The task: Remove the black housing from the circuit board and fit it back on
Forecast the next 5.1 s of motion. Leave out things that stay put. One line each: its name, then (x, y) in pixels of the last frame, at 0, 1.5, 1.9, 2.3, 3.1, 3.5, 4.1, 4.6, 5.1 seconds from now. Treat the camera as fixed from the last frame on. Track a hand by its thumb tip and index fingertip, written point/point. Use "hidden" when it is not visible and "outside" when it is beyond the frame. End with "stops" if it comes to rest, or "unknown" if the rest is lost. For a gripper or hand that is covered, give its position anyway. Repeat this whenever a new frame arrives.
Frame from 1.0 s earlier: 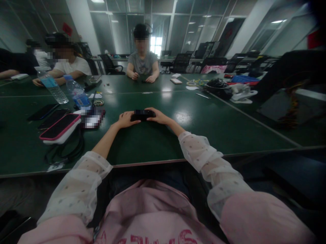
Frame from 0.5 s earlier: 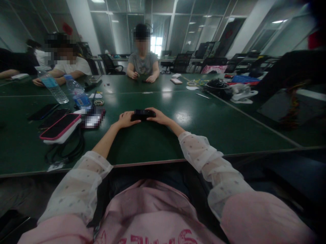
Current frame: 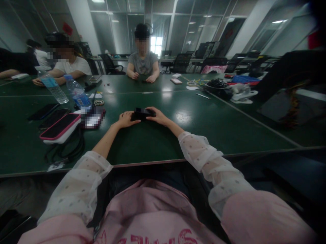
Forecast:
black plastic housing: (144, 114) (166, 107) (166, 106) (166, 106) (153, 102) (146, 109) (143, 115) stops
right hand: (147, 118)/(146, 109) (162, 109)/(172, 102) (163, 107)/(172, 100) (163, 109)/(171, 102) (155, 107)/(158, 100) (149, 113)/(150, 104) (147, 120)/(146, 110) stops

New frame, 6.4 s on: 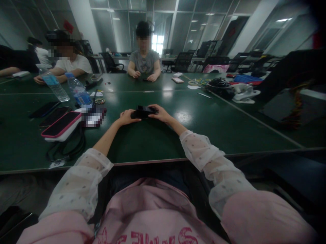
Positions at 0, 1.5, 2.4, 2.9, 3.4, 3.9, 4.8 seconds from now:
black plastic housing: (144, 112) (171, 104) (171, 104) (171, 105) (153, 102) (146, 109) (144, 114)
right hand: (149, 116)/(148, 107) (170, 107)/(177, 102) (168, 108)/(178, 101) (171, 109)/(177, 103) (154, 106)/(157, 98) (149, 114)/(148, 104) (148, 120)/(146, 109)

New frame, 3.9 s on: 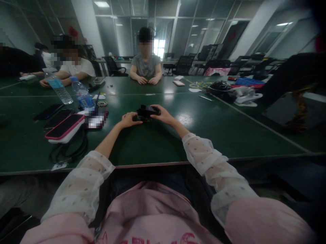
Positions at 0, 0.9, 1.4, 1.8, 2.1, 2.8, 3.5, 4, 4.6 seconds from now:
black plastic housing: (148, 112) (146, 117) (145, 116) (145, 117) (146, 117) (146, 116) (148, 113) (163, 100) (171, 108)
right hand: (151, 117)/(150, 107) (150, 123)/(147, 112) (150, 123)/(147, 112) (150, 122)/(148, 112) (150, 122)/(149, 113) (150, 120)/(149, 111) (151, 118)/(151, 108) (162, 104)/(168, 99) (167, 112)/(178, 105)

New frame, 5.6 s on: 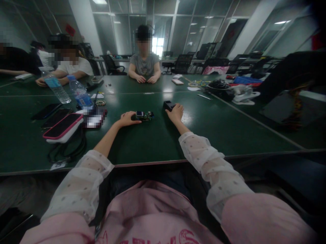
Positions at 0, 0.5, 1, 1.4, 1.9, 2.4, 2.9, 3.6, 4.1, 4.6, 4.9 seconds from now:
black plastic housing: (170, 106) (165, 104) (150, 106) (146, 112) (144, 116) stops
right hand: (167, 110)/(176, 105) (165, 108)/(171, 102) (151, 111)/(153, 102) (149, 116)/(149, 106) (148, 123)/(147, 111) stops

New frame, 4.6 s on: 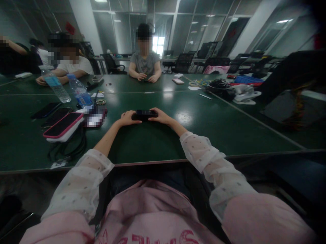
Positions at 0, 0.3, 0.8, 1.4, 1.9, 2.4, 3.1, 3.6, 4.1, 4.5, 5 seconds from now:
black plastic housing: (145, 115) (145, 115) (145, 114) (147, 111) (164, 98) (170, 106) (170, 106) (169, 105) (150, 105) (146, 112) (144, 115)
right hand: (149, 120)/(149, 111) (149, 120)/(149, 111) (150, 119)/(149, 110) (150, 116)/(151, 108) (162, 102)/(169, 98) (167, 110)/(177, 105) (167, 107)/(176, 100) (169, 109)/(174, 101) (153, 110)/(154, 101) (150, 117)/(149, 107) (150, 121)/(148, 110)

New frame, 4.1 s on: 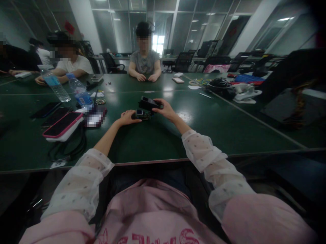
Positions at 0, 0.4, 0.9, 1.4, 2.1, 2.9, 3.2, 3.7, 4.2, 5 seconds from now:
black plastic housing: (150, 104) (146, 111) (144, 114) (144, 115) (144, 115) (144, 114) (144, 115) (144, 115) (146, 111) (167, 106)
right hand: (153, 110)/(154, 100) (150, 116)/(149, 106) (149, 121)/(148, 110) (149, 121)/(148, 110) (149, 121)/(147, 110) (149, 121)/(147, 110) (149, 121)/(147, 110) (149, 120)/(148, 110) (149, 117)/(149, 106) (164, 110)/(172, 104)

